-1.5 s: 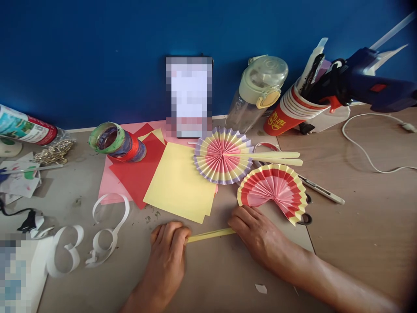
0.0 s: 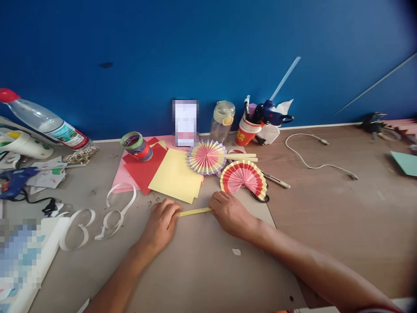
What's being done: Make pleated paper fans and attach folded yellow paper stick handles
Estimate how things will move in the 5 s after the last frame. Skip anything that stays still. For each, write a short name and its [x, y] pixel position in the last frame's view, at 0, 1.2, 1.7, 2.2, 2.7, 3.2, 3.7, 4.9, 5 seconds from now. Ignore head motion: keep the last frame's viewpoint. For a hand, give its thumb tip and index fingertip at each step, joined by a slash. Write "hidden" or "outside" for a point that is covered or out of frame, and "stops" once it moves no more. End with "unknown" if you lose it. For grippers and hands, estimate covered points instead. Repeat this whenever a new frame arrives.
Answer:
folded yellow paper stick: [195, 211] [196, 264] [186, 257] [175, 262] [177, 252] [175, 263] [173, 265] [174, 225] [174, 222]
red, pink and yellow pleated fan: [244, 176] [241, 174] [222, 184] [195, 208] [190, 198] [194, 202] [195, 201] [193, 202] [192, 203]
left hand: [176, 212]/[182, 211] [198, 237]/[205, 232] [192, 236]/[202, 232] [181, 247]/[192, 236] [186, 232]/[198, 232] [191, 234]/[197, 245] [189, 240]/[192, 248] [176, 224]/[180, 224] [175, 222]/[179, 223]
right hand: [217, 209]/[214, 212] [242, 189]/[236, 188] [235, 197]/[228, 197] [206, 212]/[208, 221] [201, 210]/[200, 215] [200, 215]/[200, 221] [202, 214]/[202, 221] [199, 217]/[194, 219] [201, 215]/[197, 215]

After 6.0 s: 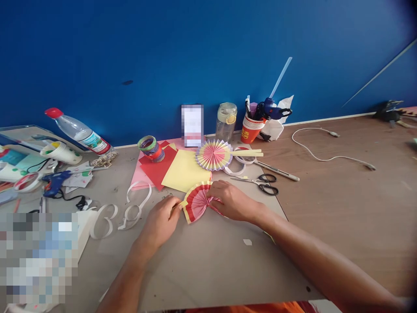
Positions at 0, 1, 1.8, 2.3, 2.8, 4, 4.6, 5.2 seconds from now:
folded yellow paper stick: [179, 206] [179, 205] [178, 207] [161, 224] stops
white tape roll: [235, 165] [234, 165] [241, 152] [201, 194] [204, 184] [241, 167] stops
small strip of double-sided tape: hidden hidden hidden hidden [190, 205] [207, 245] [211, 208] [210, 206]
left hand: [180, 205]/[180, 209] [177, 199]/[178, 195] [178, 200]/[181, 194] [186, 209]/[191, 199] [185, 207]/[185, 213] [195, 251]/[197, 249] [206, 213]/[206, 210] [199, 211]/[199, 203]
right hand: [214, 199]/[210, 202] [234, 172]/[233, 173] [243, 162]/[231, 152] [215, 205]/[194, 193] [214, 201]/[195, 197] [214, 213]/[210, 217] [218, 212]/[214, 210] [223, 204]/[215, 204]

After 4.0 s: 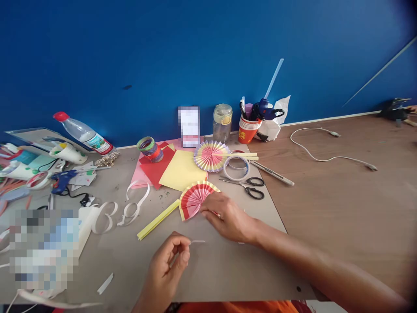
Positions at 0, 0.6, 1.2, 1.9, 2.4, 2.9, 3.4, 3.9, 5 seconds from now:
small strip of double-sided tape: [197, 242] [202, 206] [201, 204] [200, 208] [194, 206] [204, 205] stops
left hand: [185, 246]/[188, 245] [197, 210]/[198, 209] [191, 209]/[192, 201] [194, 213]/[198, 214] [187, 210]/[192, 205] [199, 218]/[205, 203] [202, 220]/[208, 201] [195, 213]/[204, 204] [192, 209]/[202, 205]
right hand: [205, 211]/[201, 215] [208, 210]/[205, 208] [214, 202]/[206, 202] [210, 208]/[201, 203] [205, 220]/[192, 219] [211, 204]/[204, 206] [212, 202]/[209, 208] [209, 203]/[206, 207] [211, 203]/[205, 210]

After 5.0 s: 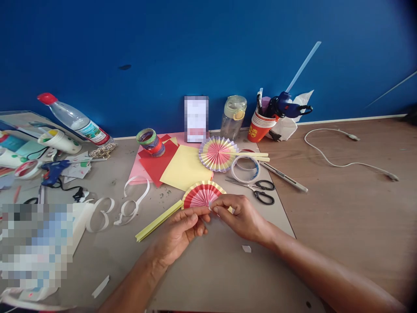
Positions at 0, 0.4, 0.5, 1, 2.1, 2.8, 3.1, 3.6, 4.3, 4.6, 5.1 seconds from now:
left hand: [198, 215]/[208, 210] [201, 219]/[210, 211] [200, 218]/[210, 210] [204, 221]/[207, 215] [200, 215]/[202, 219] [201, 225]/[210, 208] [202, 225]/[213, 208] [201, 221]/[211, 209] stops

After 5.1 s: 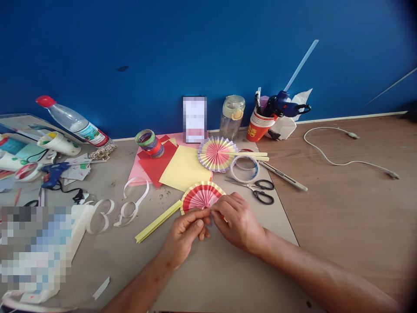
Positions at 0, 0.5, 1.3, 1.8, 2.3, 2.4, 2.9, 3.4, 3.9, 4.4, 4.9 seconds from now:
small strip of double-sided tape: [211, 211] [211, 214] [211, 212] [212, 212] [212, 212] [212, 212] [211, 212] [211, 211] [211, 211] [211, 209] [206, 201]
left hand: [202, 220]/[211, 211] [203, 217]/[211, 215] [203, 218]/[211, 211] [203, 219]/[211, 214] [202, 218]/[211, 214] [201, 218]/[210, 213] [200, 217]/[209, 213] [201, 217]/[210, 212] [201, 216]/[210, 213] [200, 217]/[210, 211] [194, 213]/[203, 203]
right hand: [216, 209]/[215, 217] [218, 211]/[216, 219] [217, 209]/[217, 219] [217, 210]/[218, 219] [218, 211]/[218, 219] [217, 210]/[218, 219] [218, 210]/[216, 217] [218, 210]/[216, 218] [219, 211]/[215, 219] [219, 208]/[214, 212] [214, 219]/[203, 207]

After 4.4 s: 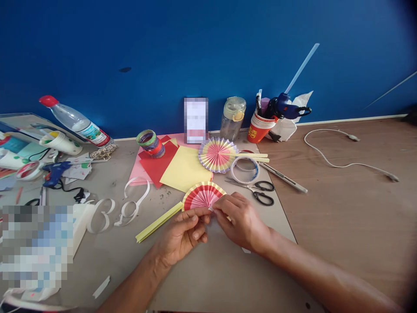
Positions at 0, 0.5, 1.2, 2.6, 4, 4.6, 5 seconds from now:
small strip of double-sided tape: [211, 210] [206, 202] [203, 211] [217, 203] [215, 193] [216, 197] [216, 196]
left hand: [200, 217]/[210, 211] [194, 214]/[203, 204] [200, 214]/[199, 220] [198, 198]/[190, 187] [217, 201]/[219, 201] [211, 199]/[214, 202] [212, 200]/[215, 203]
right hand: [219, 209]/[214, 213] [215, 219]/[204, 208] [216, 214]/[210, 213] [225, 209]/[218, 213] [221, 218]/[206, 196] [227, 213]/[209, 209] [226, 213]/[211, 210]

